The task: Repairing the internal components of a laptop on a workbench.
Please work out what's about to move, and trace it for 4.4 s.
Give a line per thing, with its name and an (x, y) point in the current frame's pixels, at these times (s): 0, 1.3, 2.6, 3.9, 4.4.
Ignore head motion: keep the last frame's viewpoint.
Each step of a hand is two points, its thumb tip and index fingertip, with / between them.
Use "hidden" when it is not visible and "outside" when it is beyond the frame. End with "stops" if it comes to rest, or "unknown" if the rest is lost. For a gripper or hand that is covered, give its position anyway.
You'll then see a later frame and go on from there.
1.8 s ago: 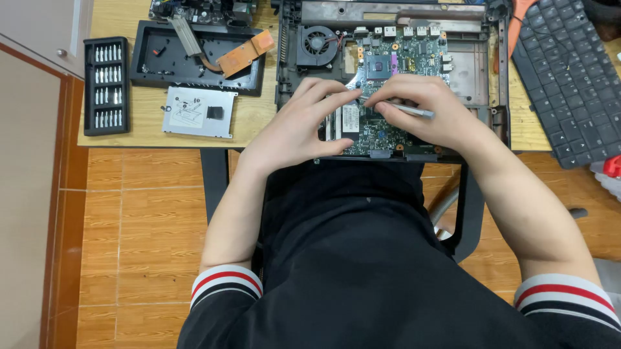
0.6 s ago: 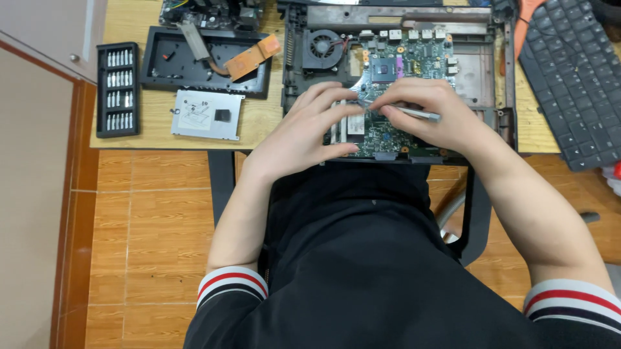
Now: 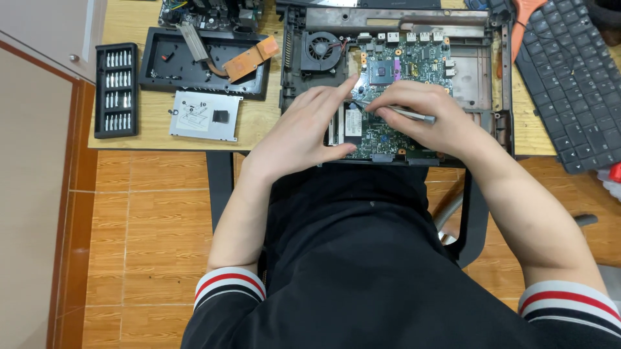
silver precision screwdriver: (406, 113) (417, 106) (448, 112) (465, 82) (456, 60)
small metal screwdriver bit: hidden hidden (405, 110) (411, 83) hidden
left hand: (353, 151)/(354, 75) (353, 147)/(362, 86) (377, 140)/(381, 110) (379, 123)/(387, 73) (395, 108)/(399, 64)
right hand: (381, 116)/(370, 109) (393, 103)/(382, 99) (418, 113)/(417, 108) (438, 86)/(431, 80) (421, 70)/(426, 71)

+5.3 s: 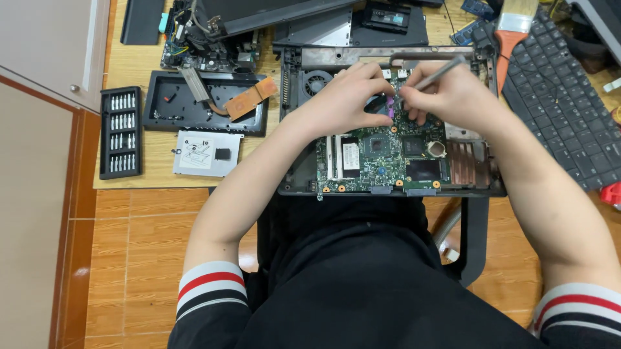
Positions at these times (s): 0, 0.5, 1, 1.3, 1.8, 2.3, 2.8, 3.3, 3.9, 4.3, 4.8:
silver precision screwdriver: (433, 77) (418, 78) (417, 70) (452, 75) (446, 89) (447, 87) (450, 85) (451, 83) (466, 76) (476, 74) (486, 106)
small metal screwdriver bit: hidden hidden hidden hidden (403, 102) (405, 102) (408, 101) (408, 99) (420, 86) (432, 96) (424, 121)
left hand: (388, 125)/(390, 95) (387, 123)/(390, 93) (387, 124)/(390, 93) (389, 122)/(391, 96) (387, 119)/(387, 97) (387, 121)/(397, 64) (389, 121)/(385, 59) (387, 121)/(384, 62) (387, 119)/(383, 63) (390, 120)/(386, 63) (406, 149)/(413, 111)
right hand: (403, 94)/(409, 98) (396, 96)/(402, 95) (394, 92)/(399, 93) (421, 86)/(424, 89) (423, 89)/(418, 96) (424, 85)/(419, 94) (427, 82)/(423, 94) (427, 80)/(424, 91) (446, 64)/(439, 74) (464, 54)/(452, 81) (471, 94)/(459, 108)

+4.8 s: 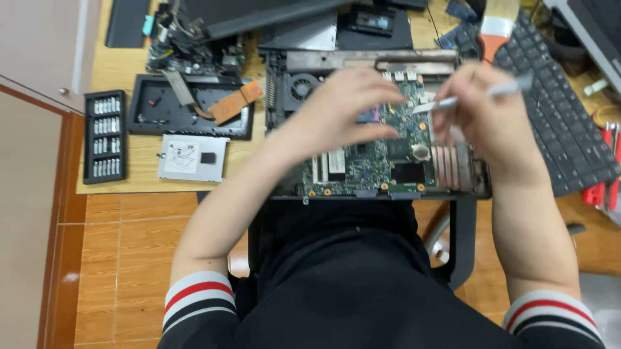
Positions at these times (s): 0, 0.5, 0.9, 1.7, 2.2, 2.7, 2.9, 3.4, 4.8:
silver precision screwdriver: (474, 95) (435, 187) (417, 226) (410, 218) (430, 214) (533, 153) (527, 132) (524, 143) (435, 199)
small metal screwdriver bit: (412, 111) (370, 178) (359, 199) (350, 185) (335, 157) hidden hidden hidden hidden
left hand: (395, 140)/(401, 102) (378, 190)/(382, 173) (355, 205)/(355, 192) (343, 186)/(346, 180) (334, 167)/(333, 152) (102, 137)/(97, 133) (104, 142)/(101, 139) (114, 141)/(109, 138) (368, 175)/(367, 167)
right hand: (458, 83)/(447, 98) (419, 185)/(404, 178) (406, 231)/(392, 218) (394, 223)/(387, 210) (415, 212)/(401, 200) (529, 158)/(520, 153) (540, 151)/(523, 144) (527, 153)/(515, 145) (416, 198)/(408, 181)

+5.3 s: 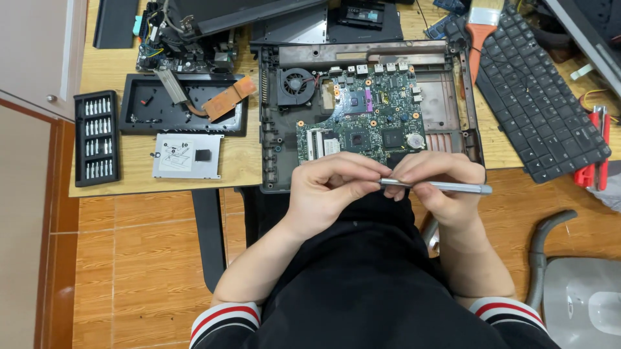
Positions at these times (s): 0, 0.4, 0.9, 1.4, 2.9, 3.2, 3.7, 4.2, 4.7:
silver precision screwdriver: (435, 185) (446, 180) (428, 193) (448, 45) (421, 53) (422, 52) (425, 50) (424, 52) (422, 55)
small metal screwdriver bit: (378, 180) (384, 184) (375, 177) (392, 60) (382, 67) (384, 66) (385, 64) (386, 67) (384, 70)
left hand: (371, 184)/(374, 178) (374, 187)/(386, 178) (368, 177)/(375, 174) (359, 93)/(358, 53) (355, 71)/(360, 55) stops
right hand: (421, 184)/(407, 174) (429, 178)/(417, 173) (406, 201)/(403, 183) (423, 52)/(421, 45) (396, 66)/(393, 64) (397, 61)/(396, 61) (399, 57)/(397, 57) (400, 64)/(395, 63) (398, 68)/(393, 64)

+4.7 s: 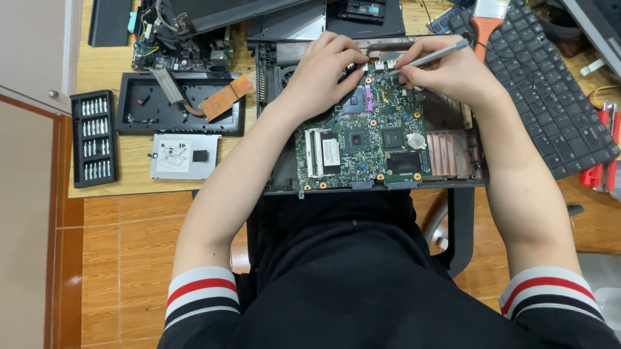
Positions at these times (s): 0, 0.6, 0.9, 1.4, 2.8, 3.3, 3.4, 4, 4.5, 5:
left hand: (360, 75)/(362, 61) (358, 79)/(362, 65) (359, 78)/(363, 65) (361, 78)/(363, 65) (334, 65)/(356, 54) (335, 69)/(355, 62) (339, 69)/(359, 62) (350, 84)/(370, 83) (351, 84)/(369, 83) (349, 83)/(364, 83)

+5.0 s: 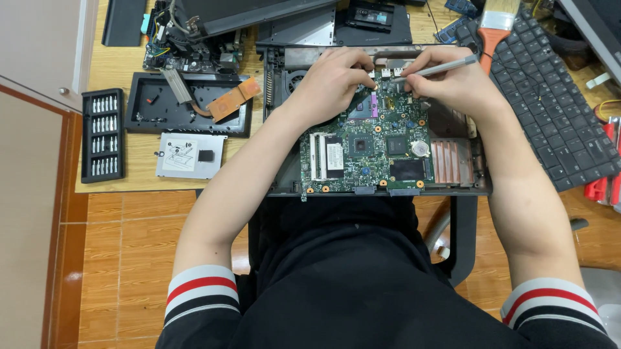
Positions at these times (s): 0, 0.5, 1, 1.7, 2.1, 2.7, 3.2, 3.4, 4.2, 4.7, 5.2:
silver precision screwdriver: (437, 69) (430, 74) (428, 73) (429, 73) (425, 71) (415, 72) stops
small metal screwdriver bit: (393, 80) (389, 83) (388, 83) (393, 83) (385, 83) (379, 86) (377, 83) (375, 84) stops
left hand: (355, 85)/(371, 85) (355, 80)/(367, 82) (354, 81)/(368, 84) (350, 79)/(367, 81) (357, 77)/(371, 73) (355, 77)/(372, 66) (352, 74)/(371, 65) (352, 74)/(371, 64) (353, 65)/(356, 61) (351, 64)/(353, 59) (360, 73)/(356, 68)
right hand: (411, 81)/(406, 77) (404, 83)/(399, 78) (403, 83)/(398, 79) (404, 85)/(402, 80) (400, 82)/(395, 77) (391, 85)/(385, 81) stops

